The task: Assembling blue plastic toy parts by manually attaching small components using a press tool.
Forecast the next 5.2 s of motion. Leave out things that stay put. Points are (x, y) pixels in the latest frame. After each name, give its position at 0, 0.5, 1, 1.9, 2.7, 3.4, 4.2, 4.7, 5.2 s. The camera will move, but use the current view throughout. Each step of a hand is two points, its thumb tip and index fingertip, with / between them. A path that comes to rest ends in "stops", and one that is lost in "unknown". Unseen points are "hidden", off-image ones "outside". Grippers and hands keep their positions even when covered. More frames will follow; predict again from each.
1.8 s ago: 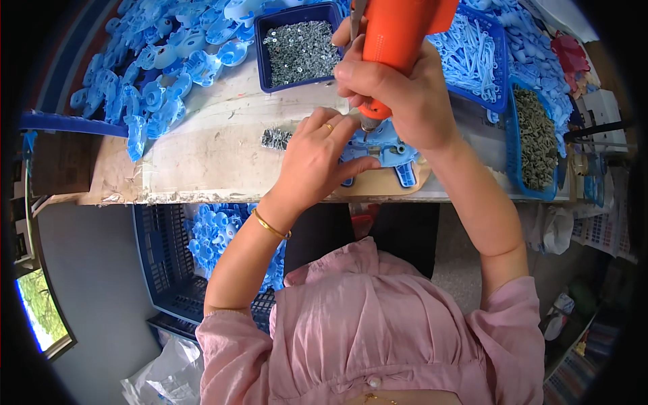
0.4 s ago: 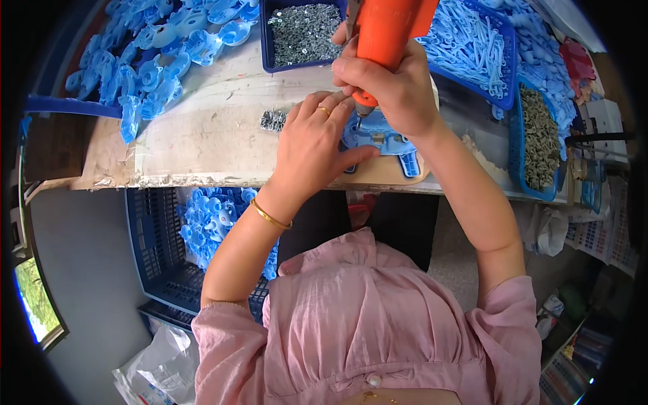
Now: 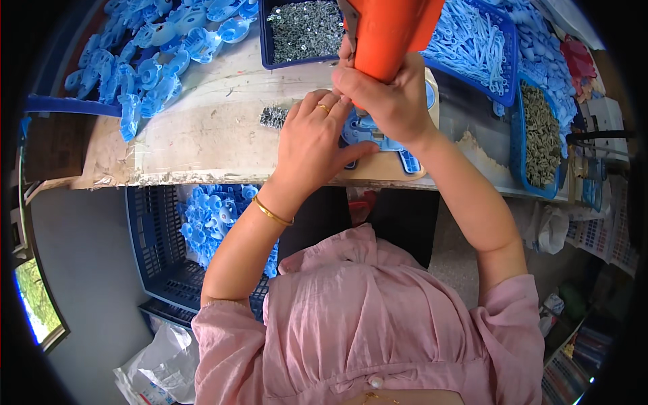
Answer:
orange electric screwdriver: (389, 35) (366, 14) outside stops
metal press tool with blue hose: hidden hidden (452, 17) (473, 61) outside stops
blue animal-shaped toy shell: (373, 134) (374, 128) (394, 122) (391, 123) hidden hidden hidden hidden hidden
blue toy leg piece: hidden hidden hidden hidden hidden (487, 167) (409, 146) (365, 131) (360, 131)
left hand: (368, 148)/(348, 100) (350, 149)/(331, 99) (387, 161)/(393, 142) (389, 155)/(392, 144) (208, 246)/(197, 210) (437, 186)/(453, 149) (366, 164)/(369, 135) (335, 172)/(343, 136) (360, 184)/(360, 144)
right hand: (333, 76)/(335, 56) (392, 7)/outside unknown

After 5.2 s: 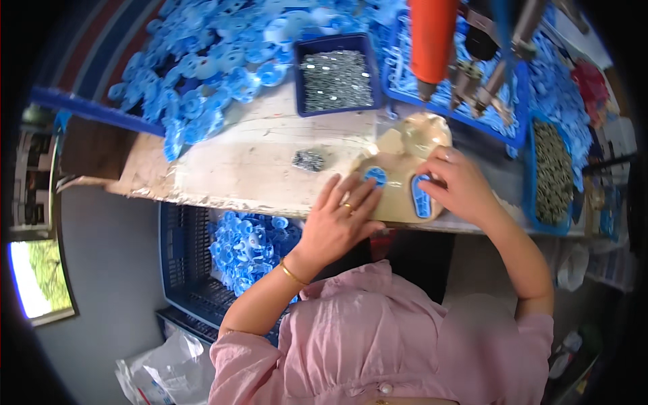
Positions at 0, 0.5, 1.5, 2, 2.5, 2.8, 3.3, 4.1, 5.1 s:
blue animal-shaped toy shell: (208, 119) (194, 129) (394, 166) (390, 168) (403, 171) (405, 172) (400, 166) stops
blue toy leg piece: (375, 178) (367, 200) stops
thin blue plastic rod: hidden hidden hidden hidden hidden (505, 113) (413, 191) (425, 190) (407, 185)
small olive-gray clip: hidden hidden hidden hidden hidden hidden hidden (511, 165) (427, 180)
left hand: (376, 224)/(377, 188) (215, 141)/(208, 130) (364, 198)/(357, 148) (365, 198)/(358, 154) (374, 194)/(371, 157) (381, 193)/(382, 160) (400, 197)/(407, 186) (415, 192)/(418, 186) (413, 195)/(408, 185)
right hand: (423, 186)/(423, 172) (430, 175)/(426, 164) (405, 203)/(388, 185) (407, 189)/(392, 178) (464, 82)/(463, 76) (506, 110)/(505, 108) (537, 157)/(537, 150) (513, 160)/(504, 151) (422, 189)/(414, 176)

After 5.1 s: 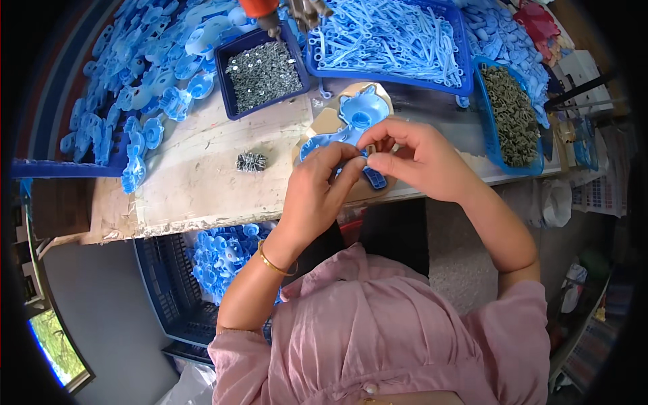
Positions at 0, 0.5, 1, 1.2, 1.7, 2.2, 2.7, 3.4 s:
orange electric screwdriver: (261, 9) (261, 9) (261, 9) (261, 9) (261, 9) (275, 6) (290, 4) (322, 35)
blue animal-shaped toy shell: (339, 140) (339, 140) (346, 152) (346, 150) (341, 157) (342, 151) stops
thin blue plastic rod: (354, 160) (341, 146) (345, 153) (345, 153) (343, 152) stops
small olive-gray clip: (371, 150) (368, 136) hidden hidden hidden (367, 153) stops
left hand: (363, 169)/(357, 160) (331, 159)/(320, 133) (330, 162)/(322, 152) (327, 158)/(321, 154) (323, 151)/(314, 147) (263, 96)/(250, 96) (263, 78)/(255, 74) (336, 139)/(320, 132)
right hand: (370, 161)/(359, 150) (366, 144)/(363, 128) (367, 155)/(365, 146) (369, 147)/(369, 137) (253, 15)/outside outside (264, 9)/outside (255, 58)/(261, 29)

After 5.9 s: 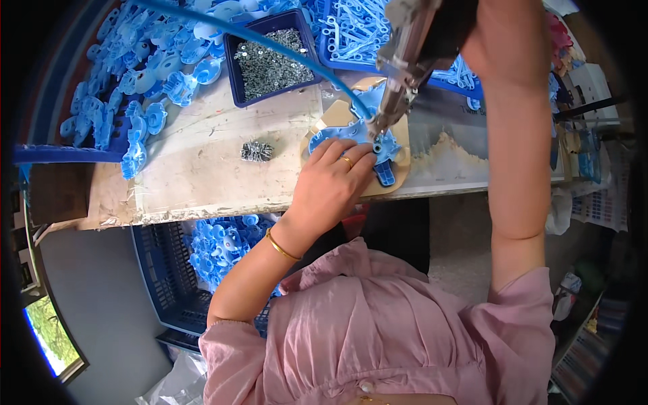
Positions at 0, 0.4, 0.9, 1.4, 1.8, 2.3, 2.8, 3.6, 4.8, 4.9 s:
metal press tool with blue hose: (410, 56) (393, 83) outside outside stops
blue animal-shaped toy shell: hidden hidden hidden hidden hidden hidden (189, 73) (169, 89) (350, 136) (348, 137)
blue toy leg piece: (385, 174) (385, 174) (376, 189) hidden hidden hidden hidden hidden hidden hidden
blue toy leg piece: hidden hidden hidden hidden (457, 90) (357, 169) (331, 179) stops
blue toy leg piece: hidden hidden hidden hidden hidden hidden (483, 10) (379, 166) hidden hidden
left hand: (369, 174)/(373, 158) (365, 171)/(369, 159) (350, 179)/(350, 168) (202, 283)/(190, 252) (368, 192)/(364, 131) (362, 183)/(355, 160) (326, 195)/(327, 171) (197, 105)/(187, 90) (324, 175)/(307, 121) (323, 177)/(307, 124)

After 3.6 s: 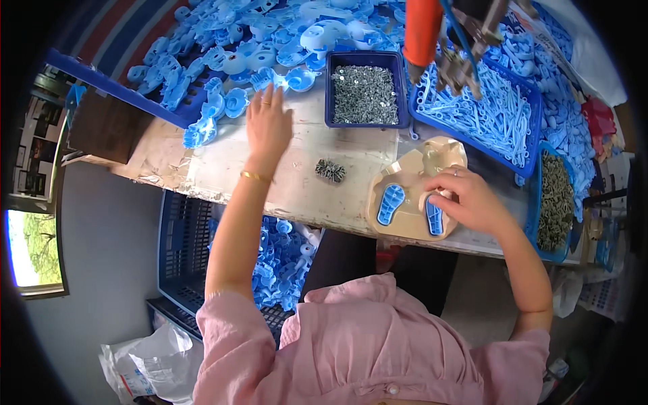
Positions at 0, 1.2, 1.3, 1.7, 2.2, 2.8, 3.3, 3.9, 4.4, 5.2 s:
blue animal-shaped toy shell: (269, 81) (421, 183) (418, 183) (418, 185) (418, 190) (424, 186) stops
thin blue plastic rod: hidden hidden hidden hidden (493, 132) (474, 154) (418, 188) (425, 196) (417, 199) (425, 205)
small olive-gray clip: hidden hidden hidden hidden hidden hidden hidden (521, 176) (446, 191) (443, 211)
left hand: (286, 105)/(282, 88) (388, 209)/(391, 160) (384, 210)/(388, 161) (384, 209)/(388, 167) (392, 207)/(395, 171) (436, 188)/(454, 153) (424, 204)/(435, 177) (432, 203)/(440, 188) (437, 198)/(427, 195) (434, 211)/(425, 199)
right hand: (434, 202)/(430, 191) (426, 218)/(410, 204) (427, 218)/(408, 204) (427, 222)/(408, 206) (494, 130)/(496, 128) (482, 160)/(476, 155) (561, 178)/(565, 181) (522, 182)/(517, 166) (454, 185)/(445, 185) (447, 200)/(442, 203)

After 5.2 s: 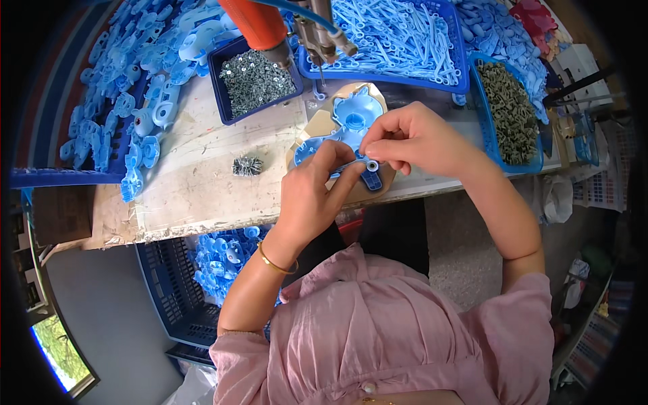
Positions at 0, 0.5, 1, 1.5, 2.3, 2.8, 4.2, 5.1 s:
orange electric screwdriver: (255, 20) (255, 20) (255, 20) (255, 20) (232, 13) (220, 9) (291, 52) (295, 67)
blue animal-shaped toy shell: (339, 140) (339, 140) (341, 154) (340, 153) (343, 154) (343, 154) (343, 154) (334, 159)
thin blue plastic rod: (352, 165) (340, 147) (337, 151) stops
small olive-gray clip: (372, 164) (370, 135) hidden hidden (365, 154) stops
left hand: (360, 168)/(347, 160) (337, 167)/(322, 131) (323, 161)/(314, 144) (322, 160)/(315, 158) (260, 104)/(256, 103) (261, 92)/(252, 94) (322, 156)/(312, 155) (331, 181)/(299, 130)
right hand: (367, 152)/(366, 157) (366, 141)/(361, 125) (360, 145)/(358, 132) (363, 148)/(361, 137) outside outside (247, 81)/(243, 51) (255, 103)/(257, 91)

